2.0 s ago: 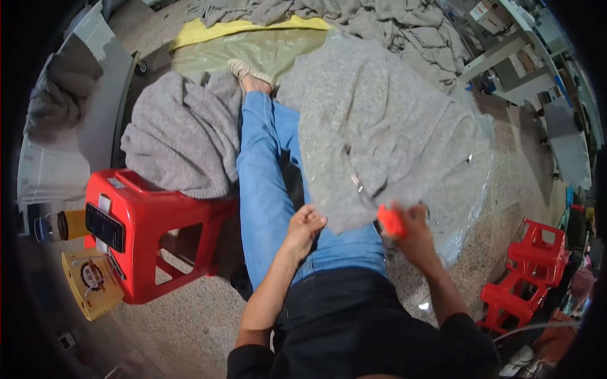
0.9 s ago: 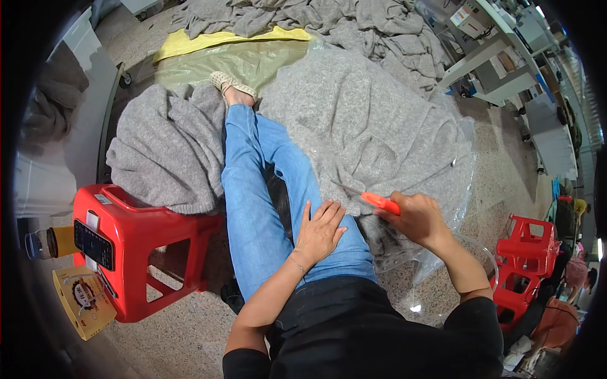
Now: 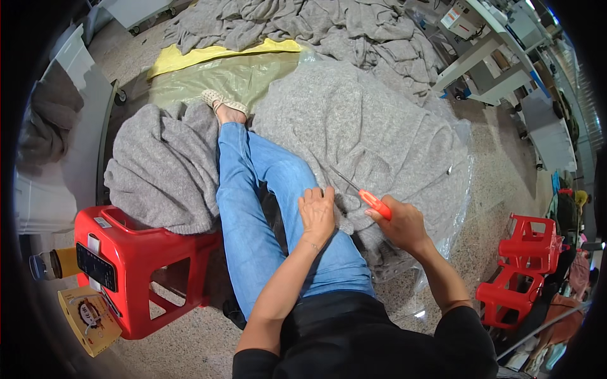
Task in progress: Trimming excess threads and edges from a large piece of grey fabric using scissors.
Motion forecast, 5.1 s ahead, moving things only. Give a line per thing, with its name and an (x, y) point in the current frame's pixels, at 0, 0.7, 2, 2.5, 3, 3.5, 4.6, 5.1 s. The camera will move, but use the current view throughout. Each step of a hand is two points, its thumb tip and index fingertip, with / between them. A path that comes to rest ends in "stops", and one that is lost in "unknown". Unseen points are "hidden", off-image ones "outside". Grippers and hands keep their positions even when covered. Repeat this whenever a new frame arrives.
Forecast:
orange-handled scissors: (366, 197) (340, 221) (337, 228) (428, 207) (422, 208) (343, 226) (355, 193) (322, 216)
grey knit cardigan: (360, 156) (360, 164) (360, 161) (419, 162) (385, 165) (275, 202) (284, 198) (271, 190)
left hand: (326, 200)/(328, 196) (303, 208)/(288, 200) (288, 200)/(291, 194) (406, 224)/(406, 213) (299, 261)/(298, 255) (206, 284)/(204, 285) (212, 215)/(216, 210) (211, 223)/(225, 210)
right hand: (369, 214)/(387, 212) (347, 237)/(366, 231) (345, 240)/(362, 231) (429, 226)/(435, 212) (424, 220)/(430, 202) (340, 239)/(347, 209) (359, 229)/(364, 195) (331, 238)/(334, 208)

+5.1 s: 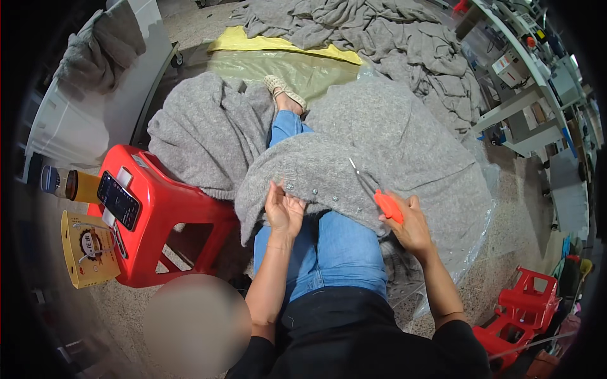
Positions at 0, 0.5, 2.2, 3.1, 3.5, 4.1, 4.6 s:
orange-handled scissors: (380, 198) (381, 228) (427, 167) (422, 180) (370, 272) (374, 195) (370, 203)
grey knit cardigan: (322, 175) (329, 175) (160, 41) (214, 121) stops
grey knit cardigan: hidden hidden (425, 147) (418, 136) (415, 177) (404, 169) (396, 164)
left hand: (274, 181)/(290, 173) (325, 183)/(322, 181) unknown
right hand: (383, 220)/(391, 193) (386, 244)/(401, 238) (422, 178)/(430, 166) (424, 190)/(428, 181) (385, 282)/(385, 269) (384, 211)/(400, 206) (378, 218)/(396, 215)

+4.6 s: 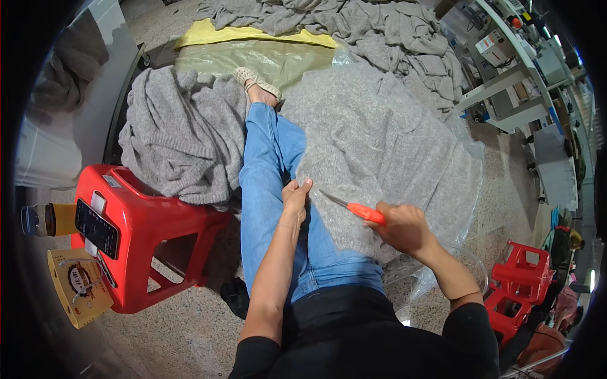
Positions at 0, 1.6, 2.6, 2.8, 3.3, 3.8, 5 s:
orange-handled scissors: (356, 208) (369, 242) (377, 210) (371, 214) (378, 199) (401, 157) (359, 235)
grey knit cardigan: (379, 156) (379, 170) (289, 187) (303, 187) (303, 191) (325, 180) (301, 180)
left hand: (310, 180)/(312, 179) (338, 230)/(318, 210) (161, 270)/(155, 266) (264, 260)/(268, 256) (298, 239)/(299, 236) (274, 155)/(286, 160) (315, 201)/(309, 199)
right hand: (367, 224)/(385, 218) (382, 254)/(397, 245) (383, 215)/(388, 187) (374, 217)/(380, 188) (379, 216)/(377, 199) (410, 179)/(412, 155) (375, 250)/(390, 244)

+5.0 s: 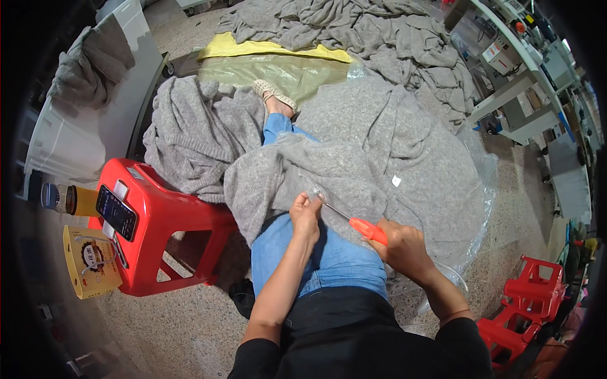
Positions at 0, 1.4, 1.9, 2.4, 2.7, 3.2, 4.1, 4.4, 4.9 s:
orange-handled scissors: (357, 224) (405, 189) (388, 159) (392, 170) (398, 205) (356, 255) (369, 216) (369, 215) (377, 208)
grey knit cardigan: (313, 180) (170, 30) (200, 134) stops
grey knit cardigan: hidden (410, 147) (410, 147) (404, 137) (419, 149) (400, 175) (395, 163) stops
right hand: (371, 239)/(386, 235) (400, 200)/(406, 192) (393, 174)/(397, 156) (397, 182)/(402, 170) (400, 222)/(404, 203) (368, 272)/(368, 245) (389, 229)/(398, 225) stops

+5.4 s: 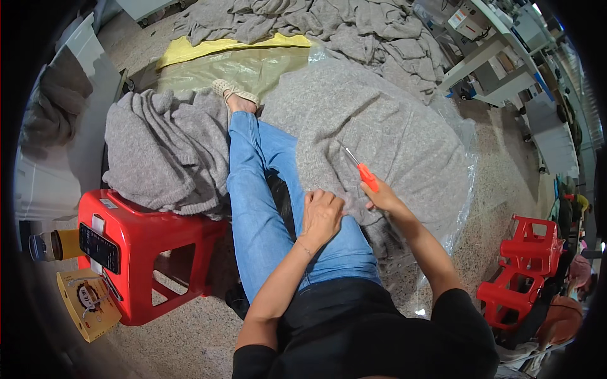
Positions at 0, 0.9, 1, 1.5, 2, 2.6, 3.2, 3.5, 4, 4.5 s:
orange-handled scissors: (362, 170) (341, 256) (344, 250) (339, 246) (351, 247) (389, 209) (364, 204) (368, 233) (383, 213) (471, 276)
grey knit cardigan: (370, 152) (367, 177) (366, 177) (362, 177) (367, 181) (372, 175) (320, 206) (297, 197) (298, 198) (313, 218)
left hand: (335, 211)/(340, 205) (305, 228)/(304, 223) (300, 226)/(301, 221) (294, 223)/(296, 219) (324, 239)/(310, 235) (344, 244)/(351, 227) (134, 278)/(132, 271) (281, 265)/(281, 259) (282, 240)/(285, 229) (259, 240)/(261, 226)
right hand: (360, 185)/(361, 180) (346, 274)/(346, 254) (352, 268)/(356, 249) (347, 262)/(363, 257) (359, 263)/(377, 255) (391, 229)/(397, 219) (364, 220)/(372, 194) (359, 247)/(366, 215) (382, 231)/(377, 217) (442, 291)/(437, 279)

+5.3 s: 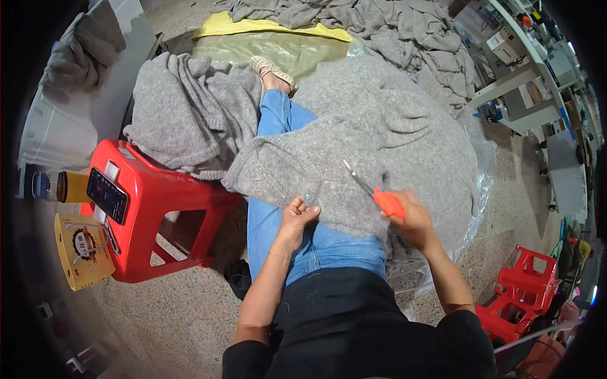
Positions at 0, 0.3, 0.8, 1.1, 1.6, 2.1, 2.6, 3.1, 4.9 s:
orange-handled scissors: (379, 197) (357, 237) (379, 243) (385, 238) (395, 201) (399, 184) (404, 186) (423, 150) (389, 256)
grey knit cardigan: (318, 171) (325, 177) (324, 172) (323, 168) (330, 172) (330, 167) (276, 104) outside (204, 117)
grey knit cardigan: hidden hidden hidden hidden hidden hidden hidden (421, 124) (386, 170)
left hand: (311, 200)/(312, 199) (317, 209)/(316, 204) (294, 200)/(298, 202) (292, 201)/(299, 201) (255, 169)/(259, 140) (272, 164)/(283, 144) (170, 19)/(166, 18) unknown
right hand: (385, 213)/(391, 193) (365, 253)/(382, 247) (389, 259)/(401, 252) (396, 256)/(407, 250) (394, 214)/(405, 212) (397, 199)/(404, 197) (398, 199)/(406, 199) (420, 162)/(426, 151) (391, 271)/(397, 252)

